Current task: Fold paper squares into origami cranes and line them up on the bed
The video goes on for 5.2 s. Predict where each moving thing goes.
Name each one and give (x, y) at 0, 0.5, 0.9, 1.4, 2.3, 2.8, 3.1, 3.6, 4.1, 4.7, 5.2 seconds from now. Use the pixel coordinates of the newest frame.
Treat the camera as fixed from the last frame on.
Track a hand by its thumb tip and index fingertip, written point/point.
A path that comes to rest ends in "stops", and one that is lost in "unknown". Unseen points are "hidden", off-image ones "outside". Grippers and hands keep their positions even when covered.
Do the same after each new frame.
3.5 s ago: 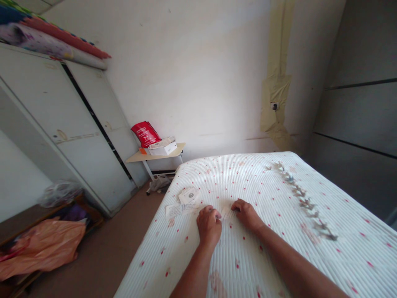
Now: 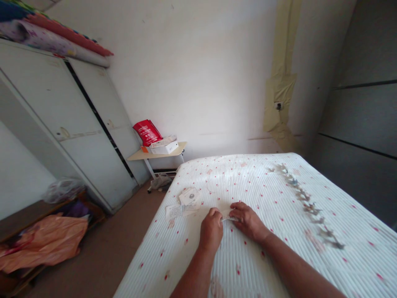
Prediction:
white origami paper: (228, 215) (226, 212) (225, 214) (226, 220) (234, 221) (232, 216) stops
left hand: (217, 221)/(223, 221) (220, 215)/(218, 206) (219, 215)/(212, 200) (218, 217)/(216, 203) (229, 230)/(233, 224) (225, 217)/(225, 221) (223, 214)/(223, 220) (222, 213)/(221, 216) (223, 213)/(221, 215) (223, 212)/(225, 214) (226, 217)/(225, 215)
right hand: (238, 221)/(230, 219) (230, 215)/(231, 220) (229, 218)/(229, 220) (232, 217)/(230, 214) (242, 230)/(234, 222) (238, 214)/(238, 219) (238, 211)/(240, 216) (238, 211)/(239, 214) (239, 210)/(239, 213) (240, 211)/(237, 209) (237, 213)/(239, 213)

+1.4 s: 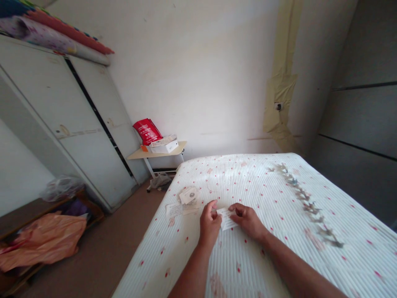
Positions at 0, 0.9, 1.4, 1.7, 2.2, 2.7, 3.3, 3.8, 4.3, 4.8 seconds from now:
white origami paper: (226, 219) (234, 219) (232, 215) stops
left hand: (219, 216)/(217, 202) (229, 229)/(233, 223) (225, 216)/(225, 220) (223, 212)/(223, 219) (222, 212)/(221, 214) (223, 212)/(221, 214) (223, 211)/(225, 213) (226, 216)/(225, 214) stops
right hand: (233, 216)/(230, 213) (243, 229)/(234, 221) (238, 213)/(238, 218) (238, 210)/(240, 214) (239, 210)/(239, 213) (239, 209)/(240, 212) (240, 210)/(237, 208) (237, 212)/(239, 211) (237, 214)/(239, 211) (246, 213)/(239, 211)

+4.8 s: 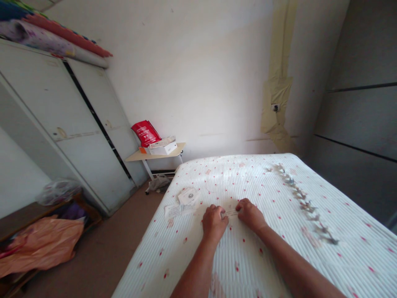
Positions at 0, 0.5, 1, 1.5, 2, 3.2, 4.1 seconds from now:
right hand: (244, 213)/(238, 211) (241, 211)/(238, 213) (235, 215)/(237, 212) (237, 216)/(238, 212) (238, 215)/(238, 213) (232, 216)/(237, 211) (243, 212)/(239, 210)

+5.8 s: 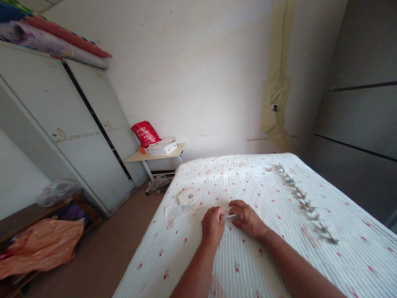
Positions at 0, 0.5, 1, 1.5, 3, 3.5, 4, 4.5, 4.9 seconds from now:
right hand: (237, 220)/(229, 217) (236, 222)/(227, 218) (235, 220)/(229, 220) (236, 220)/(233, 223) (234, 211)/(235, 212) (233, 209)/(232, 211) (234, 211)/(233, 213) (230, 213)/(233, 212) (230, 215)/(233, 211)

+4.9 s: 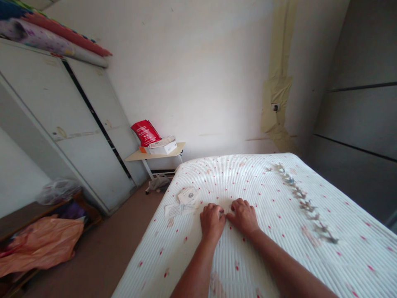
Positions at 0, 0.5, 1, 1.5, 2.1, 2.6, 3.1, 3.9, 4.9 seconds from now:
left hand: (223, 216)/(223, 213) (220, 217)/(221, 211) (219, 218)/(221, 211) (220, 216)/(221, 213) (222, 216)/(221, 213) (218, 217)/(218, 214) (214, 218)/(217, 214) (222, 216)/(218, 214) (215, 217)/(217, 215)
right hand: (230, 214)/(233, 211) (236, 213)/(234, 211) (241, 214)/(234, 211) (234, 215)/(234, 212) (236, 214)/(234, 211) (237, 214)/(234, 211) (237, 214)/(234, 212) (232, 214)/(233, 211) (239, 215)/(234, 211)

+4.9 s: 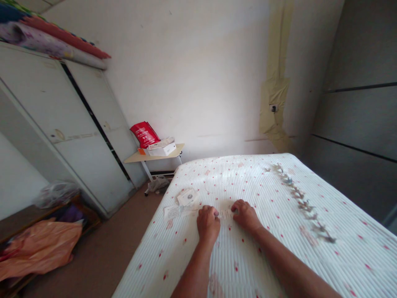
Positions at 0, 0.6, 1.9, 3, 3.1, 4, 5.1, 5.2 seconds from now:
left hand: (214, 218)/(217, 216) (218, 219)/(217, 215) (217, 219)/(220, 209) (217, 215)/(221, 213) (218, 215)/(222, 213) (221, 216)/(222, 212) (224, 215)/(225, 219) (224, 215)/(225, 219)
right hand: (238, 215)/(233, 212) (234, 218)/(230, 204) (235, 218)/(231, 216) (232, 213)/(231, 212) (232, 213)/(231, 213) (230, 214)/(232, 214) (228, 216)/(228, 217) (228, 215)/(228, 217)

